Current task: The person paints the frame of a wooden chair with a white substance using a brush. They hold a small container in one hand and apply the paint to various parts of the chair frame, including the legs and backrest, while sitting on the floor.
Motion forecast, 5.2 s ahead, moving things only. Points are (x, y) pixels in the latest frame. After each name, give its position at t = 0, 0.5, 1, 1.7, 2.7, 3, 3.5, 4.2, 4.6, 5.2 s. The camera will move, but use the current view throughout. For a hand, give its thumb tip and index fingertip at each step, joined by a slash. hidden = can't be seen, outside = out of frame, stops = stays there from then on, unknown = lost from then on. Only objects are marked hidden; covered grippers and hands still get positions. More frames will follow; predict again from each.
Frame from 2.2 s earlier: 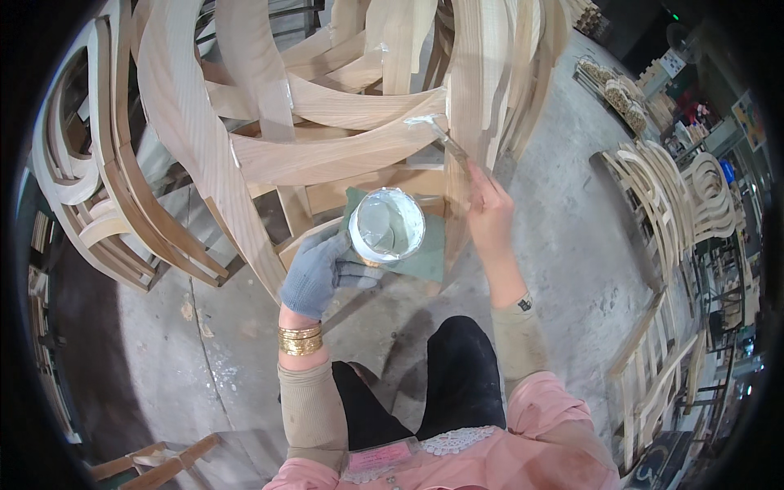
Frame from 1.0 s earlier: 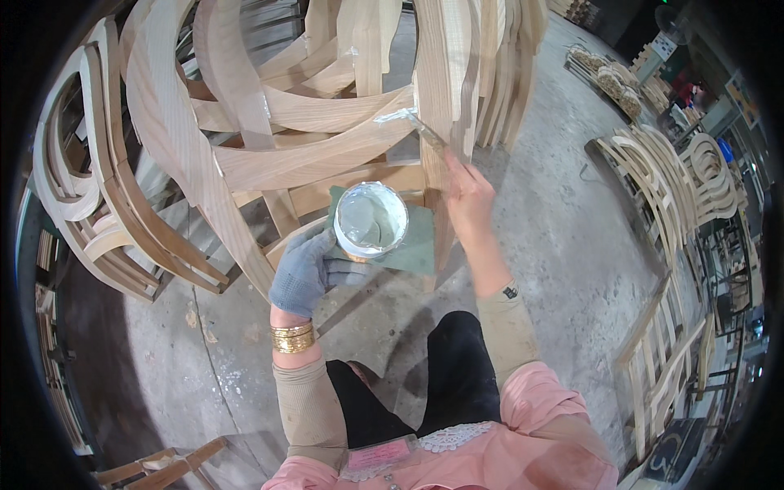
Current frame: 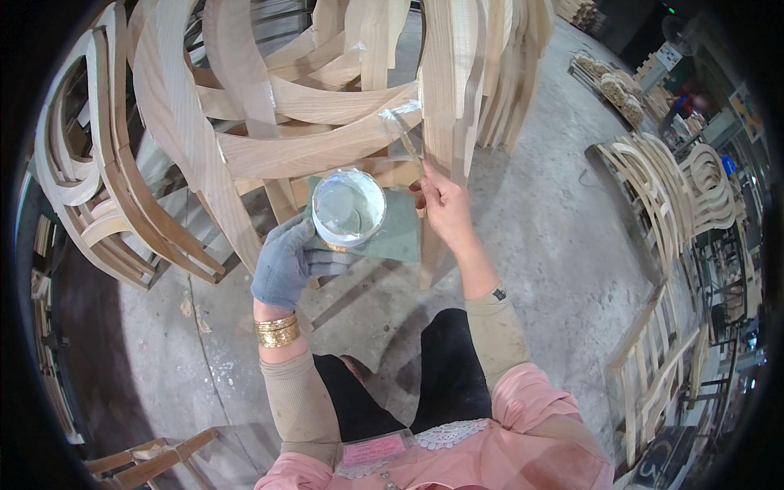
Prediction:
small white paste cup with green base sheet: (348, 208) (353, 208) (358, 210) (362, 210) (368, 211) (373, 212) (378, 212) (385, 211) (410, 216) (428, 220)
flat wooden applicator brush: (409, 146) (437, 143) (442, 151) (442, 157) (459, 129) (460, 127) (463, 129) (466, 115) (431, 118) (410, 102)
left hand: (307, 220)/(331, 216) (312, 219)/(334, 216) (314, 221)/(335, 216) (318, 222)/(337, 215) (330, 221)/(349, 215) (331, 221)/(349, 215) (335, 221)/(350, 214) (342, 217)/(359, 211) (374, 218)/(390, 217) (401, 213)/(418, 216)
right hand: (427, 179)/(423, 159) (440, 182)/(440, 161) (445, 192)/(449, 167) (456, 194)/(454, 171) (494, 141)/(480, 127) (494, 140)/(480, 127) (497, 142)/(481, 128) (495, 137)/(481, 120) (470, 135)/(450, 117) (463, 105)/(430, 94)

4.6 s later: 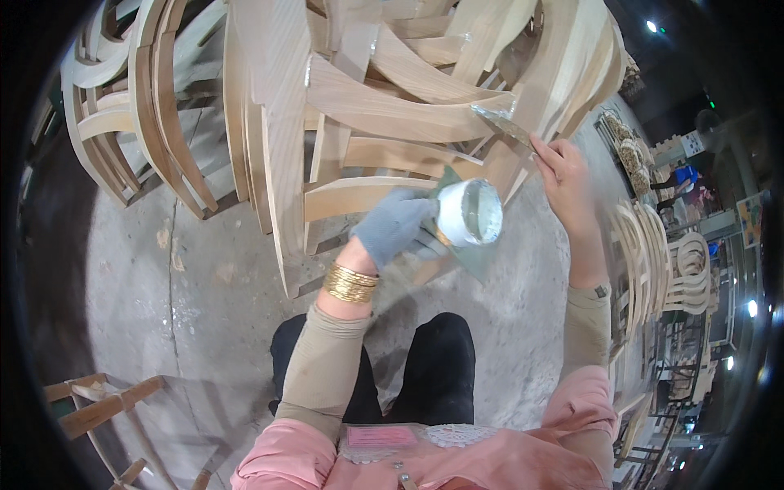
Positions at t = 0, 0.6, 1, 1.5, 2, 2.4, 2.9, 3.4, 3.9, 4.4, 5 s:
small white paste cup with green base sheet: (469, 213) (482, 223) (475, 219) (478, 200) (492, 198) (491, 184) (488, 182) (491, 193) (494, 199) (497, 204) (493, 206)
flat wooden applicator brush: (513, 131) (506, 110) (507, 115) (523, 198) (524, 237) (540, 215) (541, 215) (530, 127) (508, 105) (504, 101) (502, 98)
left hand: (438, 204)/(444, 207) (459, 208)/(468, 215) (450, 203)/(460, 208) (448, 193)/(457, 193) (457, 190)/(463, 184) (459, 179)/(466, 177) (454, 179)/(467, 179) (460, 186)/(472, 197) (462, 188)/(476, 199) (467, 195)/(477, 208) (466, 194)/(475, 209)
right hand: (541, 160)/(531, 138) (557, 135)/(532, 113) (559, 135)/(532, 114) (568, 216)/(555, 202) (549, 250)/(534, 240) (560, 249)/(555, 223) (564, 238)/(561, 216) (570, 156)/(555, 133) (555, 127)/(527, 108) (550, 117)/(519, 99) (539, 103)/(519, 95)

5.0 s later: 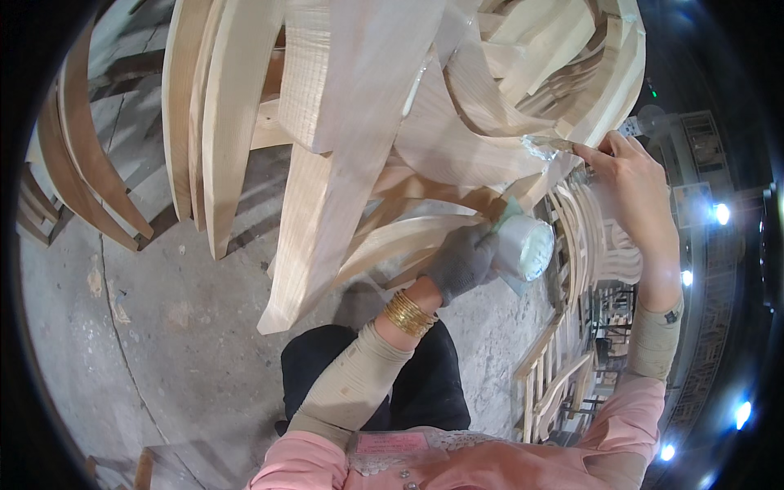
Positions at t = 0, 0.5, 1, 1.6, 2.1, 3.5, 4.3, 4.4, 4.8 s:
small white paste cup with green base sheet: (523, 247) (521, 247) (523, 250) (508, 248) (482, 239) (482, 241) (477, 253) (486, 259) (498, 262)
flat wooden applicator brush: (562, 145) (565, 153) (565, 152) (558, 177) (527, 172) (545, 183) (533, 195) (545, 198) (567, 157)
left hand: (497, 234)/(499, 244) (496, 234)/(498, 245) (497, 240)/(500, 247) (485, 238)/(489, 241) (458, 233)/(453, 227) (463, 234)/(454, 227) (456, 240)/(454, 242) (464, 246)/(464, 247) (481, 241)/(490, 237)
right hand: (603, 167)/(583, 148) (609, 176)/(591, 156) (604, 176)/(591, 156) (572, 217)/(573, 193) (536, 207)/(542, 186) (552, 213)/(552, 196) (538, 227)/(543, 206) (554, 228)/(558, 208) (600, 192)/(586, 165)

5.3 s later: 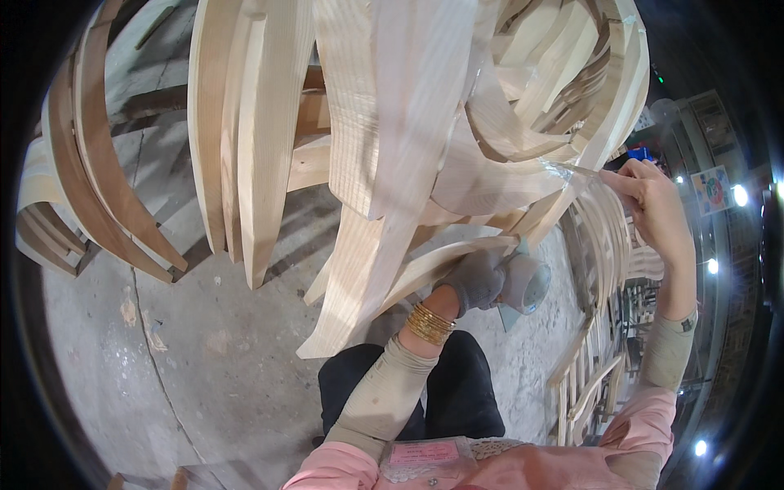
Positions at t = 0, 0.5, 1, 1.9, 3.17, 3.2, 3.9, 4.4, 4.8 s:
small white paste cup with green base sheet: (524, 283) (530, 289) (530, 293) (532, 299) (527, 271) (525, 271) (338, 406) (440, 397) (399, 420)
flat wooden applicator brush: (586, 171) (586, 164) (585, 163) (585, 170) (603, 262) (605, 261) (499, 371) (510, 362) (504, 376)
left hand: (508, 267)/(513, 260) (509, 275)/(505, 279) (512, 277)/(508, 281) (512, 280)/(511, 289) (509, 265)/(499, 256) (507, 266)/(495, 256) (328, 480)/(297, 432) (422, 470)/(396, 432) (395, 488)/(353, 441)
right hand: (624, 193)/(610, 175) (618, 185)/(605, 168) (619, 184)/(603, 168) (621, 185)/(604, 170) (617, 281)/(610, 270) (617, 282)/(610, 271) (531, 341)/(529, 341) (536, 341)/(514, 342) (534, 340)/(517, 346)

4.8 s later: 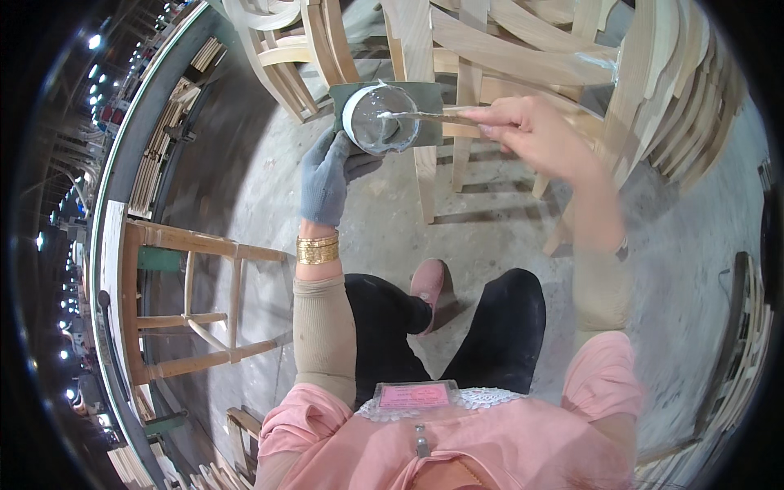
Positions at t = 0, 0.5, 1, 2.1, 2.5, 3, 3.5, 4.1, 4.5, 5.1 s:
small white paste cup with green base sheet: (381, 119) (384, 112) (397, 92) (369, 81) (366, 81) (344, 86) stops
flat wooden applicator brush: (439, 118) (440, 124) (471, 72) (480, 20) (480, 17) (480, 50) (476, 58) (478, 33) (482, 40) (481, 42)
left hand: (345, 131)/(360, 121) (351, 125)/(368, 119) (373, 110)/(395, 109) (352, 102)/(374, 100) (345, 105)/(368, 103) (329, 110)/(350, 105) (325, 112)/(346, 107) stops
right hand: (491, 128)/(466, 115) (478, 138)/(458, 130) (506, 85)/(490, 73) (512, 23)/(499, 15) (514, 23)/(495, 11) (505, 71)/(491, 50) (504, 73)/(489, 57) (509, 46)/(489, 34) (514, 51)/(491, 38) (506, 56)/(489, 41)

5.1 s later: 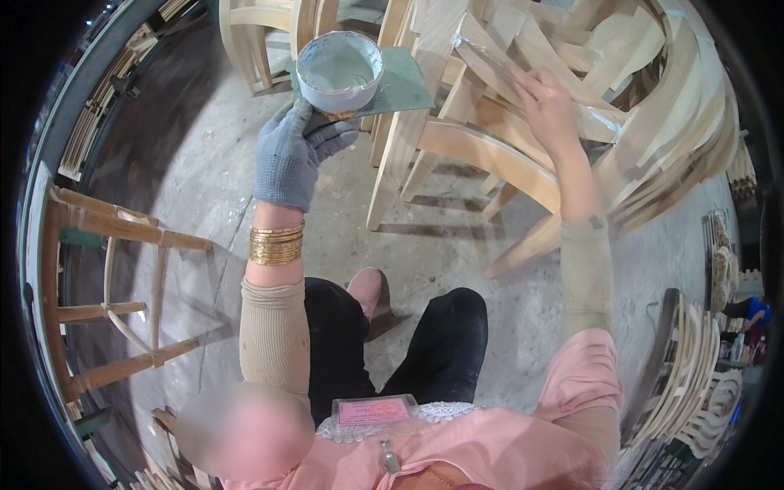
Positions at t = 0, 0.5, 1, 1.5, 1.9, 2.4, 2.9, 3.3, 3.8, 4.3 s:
small white paste cup with green base sheet: (339, 73) (340, 74) (412, 101) (498, 203) (515, 240) (461, 279) (498, 333) (497, 330) (497, 330) hidden
flat wooden applicator brush: (495, 64) (490, 73) (503, 119) (556, 233) (583, 264) (574, 291) (560, 350) (587, 313) (643, 263) (630, 206)
left hand: (300, 98)/(327, 98) (301, 98)/(328, 97) (360, 112)/(376, 112) (452, 178)/(453, 174) (475, 204)/(472, 197) (451, 269)/(455, 260) (481, 332)/(482, 315) (466, 295)/(473, 282) (362, 87)/(351, 71) (392, 69)/(405, 80)
right hand: (516, 87)/(504, 66) (514, 93)/(503, 75) (524, 153)/(511, 130) (564, 257)/(555, 241) (578, 288)/(570, 278) (570, 303)/(564, 291) (559, 349)/(555, 341) (567, 319)/(565, 309) (634, 247)/(623, 230) (628, 198)/(616, 177)

